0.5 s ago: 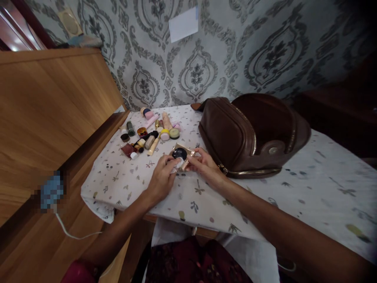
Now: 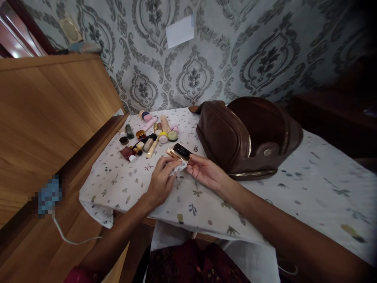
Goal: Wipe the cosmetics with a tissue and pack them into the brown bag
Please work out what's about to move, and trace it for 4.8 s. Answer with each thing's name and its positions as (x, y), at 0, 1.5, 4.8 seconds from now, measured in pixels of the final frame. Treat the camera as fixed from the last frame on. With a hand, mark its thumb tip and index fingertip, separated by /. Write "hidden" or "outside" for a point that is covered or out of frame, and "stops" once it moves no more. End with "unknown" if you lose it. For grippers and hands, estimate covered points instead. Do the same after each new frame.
gold rectangular compact with black center: (180, 153) (227, 153) hidden
white tissue: (180, 166) (178, 156) (178, 165)
left hand: (174, 169)/(182, 161) (180, 149)/(181, 140) (183, 161)/(182, 157)
right hand: (188, 155)/(187, 156) (241, 142)/(249, 154) (241, 123)/(238, 124)

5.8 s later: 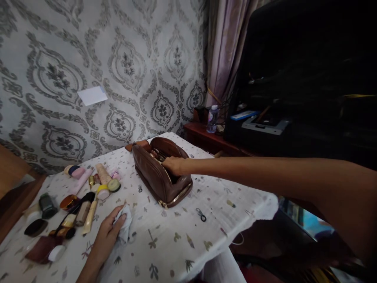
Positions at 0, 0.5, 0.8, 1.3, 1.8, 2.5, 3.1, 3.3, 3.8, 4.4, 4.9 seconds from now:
white tissue: (124, 222) (123, 220) (122, 221) (123, 220) (112, 219) (103, 209) (96, 201) (120, 226) (120, 235) (110, 231) (110, 241)
red jar with amber-gold lid: (68, 203) (68, 203) (68, 203) (68, 203) (68, 203) (83, 207) (98, 212) (124, 226) (121, 226) (121, 228) (121, 230)
left hand: (126, 214)/(127, 206) (126, 214)/(127, 206) (125, 213)/(127, 206) (124, 212)/(125, 204) (112, 211)/(114, 199) (78, 194)/(76, 190) (100, 203)/(101, 190) (127, 228)/(122, 205) (117, 242)/(128, 228) (105, 232)/(113, 219) (107, 242)/(109, 232)

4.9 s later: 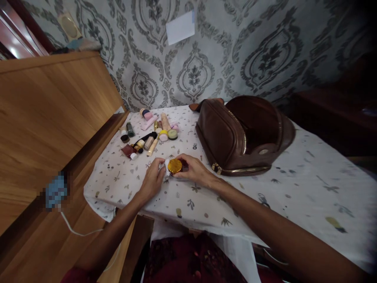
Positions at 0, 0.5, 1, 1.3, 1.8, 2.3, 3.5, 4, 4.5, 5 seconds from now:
white tissue: (166, 168) (167, 169) (171, 165) (164, 164) (175, 153) (167, 160) (170, 159) (168, 154) (172, 159) (175, 163)
red jar with amber-gold lid: (176, 166) (177, 167) (179, 166) (173, 168) (177, 161) (174, 160) (184, 151) (182, 159) stops
left hand: (164, 168)/(166, 163) (166, 169)/(168, 166) (169, 163)/(173, 159) (166, 152)/(168, 157) (178, 149)/(176, 154) (176, 145)/(176, 148) (180, 149)/(175, 159) (176, 148)/(176, 149) (181, 156)/(182, 152) (179, 153)/(178, 157)
right hand: (173, 175)/(173, 162) (175, 177)/(172, 163) (173, 173)/(177, 166) (174, 175)/(171, 161) (175, 168)/(177, 154) (178, 168)/(176, 153) (183, 158)/(184, 145) (180, 165)/(179, 152) stops

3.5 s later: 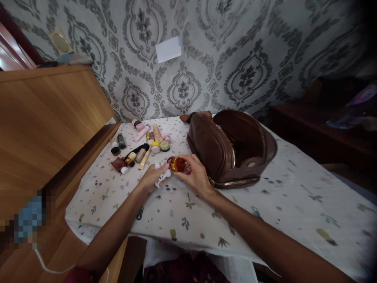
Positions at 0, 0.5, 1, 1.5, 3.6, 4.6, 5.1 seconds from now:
white tissue: (162, 174) (159, 168) (164, 173) (167, 177) (238, 204) (235, 203) (236, 202)
red jar with amber-gold lid: (176, 164) (175, 172) (178, 173) (176, 173) hidden hidden hidden
left hand: (171, 163)/(166, 173) (168, 162)/(167, 162) (173, 170)/(174, 165) (171, 166)/(170, 170) (226, 202)/(247, 174) (225, 201)/(250, 175) (224, 199)/(251, 176)
right hand: (175, 171)/(176, 158) (172, 179)/(171, 165) (171, 181)/(172, 168) (172, 180)/(172, 168) (236, 167)/(240, 169) (240, 165)/(240, 165) (237, 170)/(227, 154)

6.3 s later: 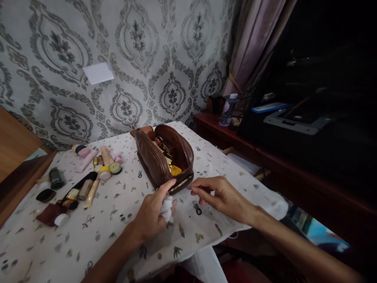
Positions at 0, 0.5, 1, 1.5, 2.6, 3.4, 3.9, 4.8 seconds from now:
white tissue: (167, 208) (112, 173) (111, 163) hidden (122, 203) (118, 201) (121, 202) (126, 205)
small pale pink container with yellow cap: (105, 172) hidden hidden hidden hidden (129, 191) (132, 186) (138, 183)
left hand: (171, 203)/(176, 182) (120, 167)/(119, 166) (109, 165)/(112, 156) unknown
right hand: (191, 188)/(190, 196) (159, 227)/(158, 232) (126, 211)/(124, 213) (126, 205)/(127, 205) (127, 204)/(125, 200) (119, 204)/(123, 190) (124, 190)/(127, 184) (126, 188)/(135, 179)

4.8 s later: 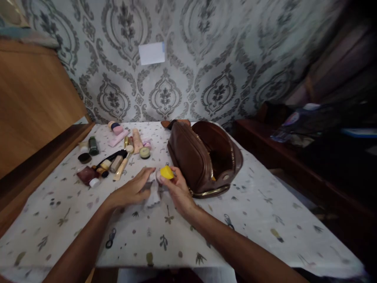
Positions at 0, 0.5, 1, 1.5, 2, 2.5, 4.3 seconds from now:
white tissue: (153, 191) (156, 173) (149, 188) (149, 187) hidden hidden hidden
small pale pink container with yellow cap: (166, 174) (164, 176) (158, 181) (161, 179) (241, 132) (214, 152) hidden
left hand: (149, 190)/(156, 168) (153, 176)/(157, 164) (153, 166)/(156, 182) (156, 168)/(149, 185) (192, 166)/(210, 155) (194, 169)/(210, 158) (196, 169)/(214, 154)
right hand: (161, 176)/(167, 169) (160, 179)/(165, 172) (152, 186)/(158, 173) (159, 182)/(160, 171) (229, 143)/(240, 120) (212, 159)/(210, 151) (214, 168)/(214, 173)

